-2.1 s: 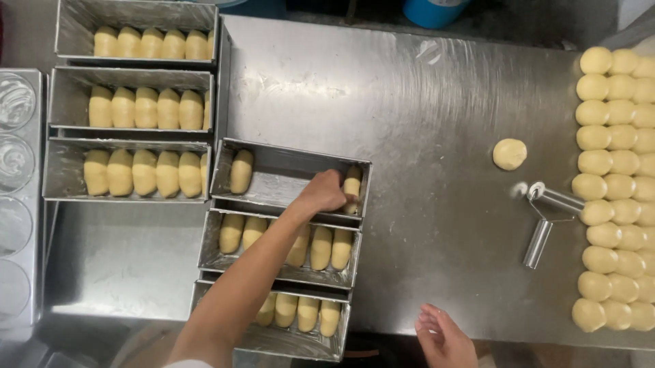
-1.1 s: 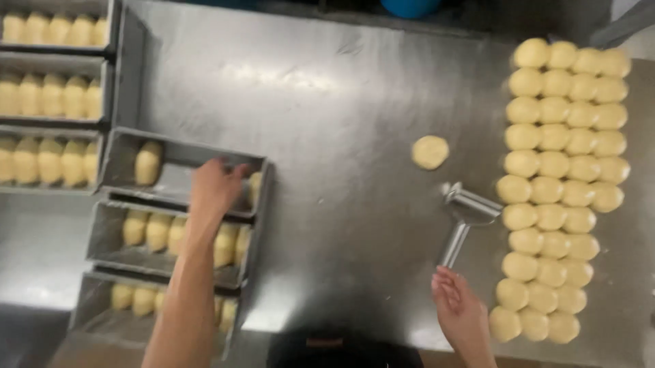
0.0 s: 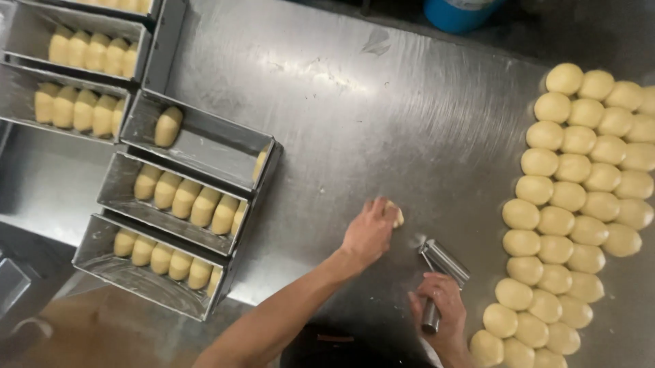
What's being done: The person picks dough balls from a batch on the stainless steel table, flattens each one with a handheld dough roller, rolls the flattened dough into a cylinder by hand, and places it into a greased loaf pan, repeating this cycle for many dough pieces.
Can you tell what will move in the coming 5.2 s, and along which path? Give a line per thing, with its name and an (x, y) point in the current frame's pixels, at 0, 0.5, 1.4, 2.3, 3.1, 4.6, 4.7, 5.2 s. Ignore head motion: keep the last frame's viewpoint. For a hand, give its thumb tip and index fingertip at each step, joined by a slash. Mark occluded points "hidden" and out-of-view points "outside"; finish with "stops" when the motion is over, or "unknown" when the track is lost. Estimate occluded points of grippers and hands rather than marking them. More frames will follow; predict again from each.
steel handheld dough roller: (439, 278) (422, 259) (401, 170) (452, 200) (463, 213) stops
yellow dough piece: (392, 216) (375, 212) (375, 209) (380, 207) (385, 225) (384, 232) (382, 233) (371, 239)
left hand: (387, 242)/(399, 207) (380, 262)/(379, 220) (381, 281)/(384, 239) (372, 257)/(374, 224) (383, 203)/(377, 192) (372, 239)/(376, 216) (370, 241)/(375, 217) (360, 255)/(352, 231)
right hand: (411, 293)/(421, 291) (422, 247)/(416, 264) (402, 163)/(397, 180) (424, 225)/(432, 215) (394, 205)/(399, 197) (382, 243)/(391, 220) (382, 245)/(390, 223) (372, 253)/(379, 232)

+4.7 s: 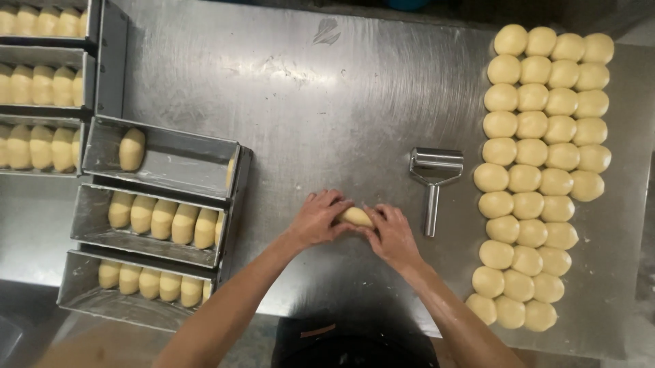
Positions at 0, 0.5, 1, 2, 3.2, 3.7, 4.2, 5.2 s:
yellow dough piece: (356, 217) (347, 223) (311, 243) (157, 154) (157, 157) (182, 156) stops
yellow dough piece: (586, 186) (586, 186) (586, 186) (586, 186) (586, 186) (569, 182) (622, 209) (429, 100)
yellow dough piece: (594, 158) (594, 158) (594, 158) (594, 158) (594, 158) (594, 158) (594, 158) (618, 156)
left hand: (349, 226)/(350, 203) (341, 242)/(330, 219) (292, 243)/(305, 233) (73, 213)/(81, 196) (159, 159)/(142, 150) (395, 209)/(386, 178) (606, 236)/(597, 212) (561, 192)/(556, 152)
right hand: (361, 229)/(366, 206) (353, 238)/(357, 216) (293, 249)/(306, 230) (133, 154)/(155, 159) (290, 251)/(293, 245) (585, 175)/(584, 183) (628, 208)/(641, 197) (612, 151)/(615, 146)

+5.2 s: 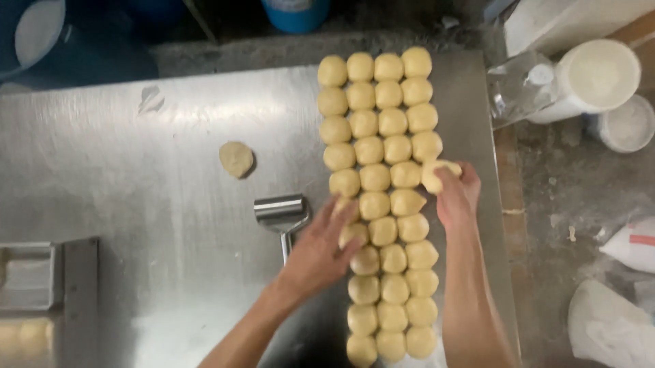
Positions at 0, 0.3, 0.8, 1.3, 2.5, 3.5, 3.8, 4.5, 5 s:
yellow dough piece: (438, 176) (403, 266) (283, 149) stops
yellow dough piece: (426, 146) (426, 146) (422, 147) (423, 210) (185, 202) stops
yellow dough piece: (422, 118) (422, 118) (422, 118) (422, 118) (374, 196) (225, 207) stops
yellow dough piece: (418, 90) (418, 90) (418, 90) (418, 90) (418, 90) (418, 179) (290, 231) (233, 279) (233, 279)
yellow dough piece: (416, 62) (416, 62) (416, 62) (416, 62) (416, 62) (416, 62) (416, 62) (444, 67) (278, 277)
left hand: (357, 237)/(347, 196) (401, 276)/(395, 217) (326, 184)/(313, 144) (402, 213)/(388, 185) (378, 211)/(374, 191) (393, 185)/(377, 152) (294, 239)/(288, 218) (224, 277)/(198, 261) (257, 301)/(255, 275)
right hand: (439, 169)/(446, 161) (442, 260)/(463, 231) (419, 141)/(434, 144) (430, 210)/(436, 190) (430, 175)/(447, 134) (415, 170)/(433, 158) (435, 70)/(453, 49) (439, 79)/(449, 70) (282, 289)/(275, 257)

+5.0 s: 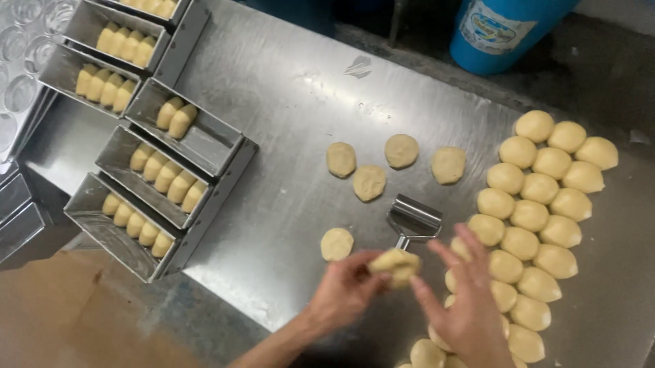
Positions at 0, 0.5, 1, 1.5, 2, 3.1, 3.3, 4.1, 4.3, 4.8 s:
steel handheld dough roller: (409, 231) (409, 231) (364, 290) (333, 301) (333, 301) (323, 297) (317, 251) (319, 256) (304, 286) (359, 276)
yellow dough piece: (337, 244) (337, 244) (316, 250) (311, 254) (301, 242) (294, 239) (296, 233) (276, 229) (276, 229) (279, 240)
yellow dough piece: (395, 266) (324, 107) stops
left hand: (386, 274)/(390, 251) (345, 177)/(341, 143) (313, 275)/(325, 230) (319, 277)/(324, 236) (311, 278)/(315, 234) (307, 293)/(318, 260) (305, 296)/(320, 266) (276, 322)/(299, 292) (256, 321)/(275, 287) (284, 275)/(296, 246)
right hand: (421, 279)/(436, 250) (374, 262)/(397, 239) (334, 303)/(352, 292) (301, 305)/(306, 309) (308, 303)/(310, 309) (313, 285)/(308, 297) (309, 236)/(307, 249) (308, 253)/(302, 264) (293, 266)/(287, 279) (327, 285)/(328, 276)

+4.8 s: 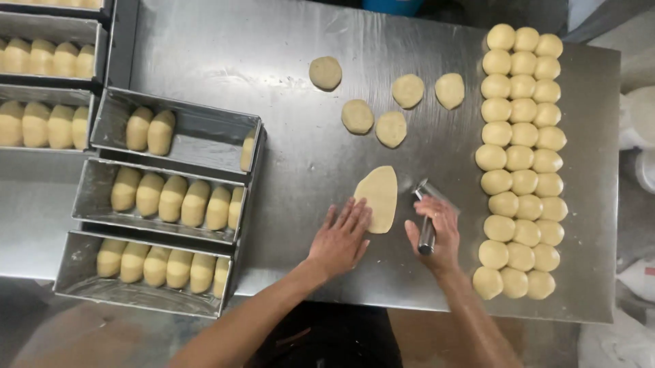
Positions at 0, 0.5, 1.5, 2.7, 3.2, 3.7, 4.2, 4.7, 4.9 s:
steel handheld dough roller: (431, 213) (451, 197) stops
yellow dough piece: (377, 199) (392, 194) (399, 197) (373, 208) (365, 213) (366, 219) (366, 219) (370, 222) (369, 224)
left hand: (362, 243)/(360, 213) (380, 181)/(377, 153) (373, 207)/(373, 197) (353, 212)/(337, 188) (353, 218)/(348, 213) (360, 223)/(350, 218) (361, 229)/(353, 219) (364, 235)/(355, 219) (368, 236)/(357, 222)
right hand: (415, 229)/(421, 217) (393, 178)/(399, 154) (387, 213)/(391, 206) (371, 201)/(364, 178) (365, 213)/(363, 203) (371, 222)/(372, 212) (375, 226)/(372, 215) (377, 229)/(373, 214) (374, 234)/(370, 216)

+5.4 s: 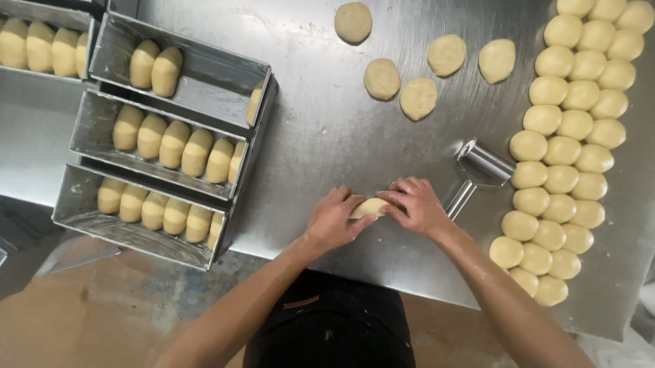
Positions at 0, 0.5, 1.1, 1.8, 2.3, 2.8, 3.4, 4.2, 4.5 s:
yellow dough piece: (167, 72) (167, 72) (167, 72) (154, 65) (191, 84) (178, 73) (174, 70) (171, 73) (164, 58)
yellow dough piece: (369, 209) (362, 215) (288, 202) (186, 82) (196, 84) (196, 86) (193, 86) (198, 88) (190, 82)
left hand: (370, 218)/(363, 200) (347, 243)/(344, 245) (271, 209)/(282, 195) (108, 62)/(110, 52) (171, 76)/(175, 72) (167, 67)/(171, 70) (171, 68)/(182, 64) (163, 60)/(165, 66) (186, 79)/(188, 79)
right hand: (380, 213)/(380, 194) (375, 227)/(374, 204) (283, 211)/(291, 183) (175, 77)/(199, 82) (196, 86)/(215, 86) (196, 91)/(210, 96) (195, 86)/(213, 94) (198, 82)/(216, 84) (201, 81)/(214, 76)

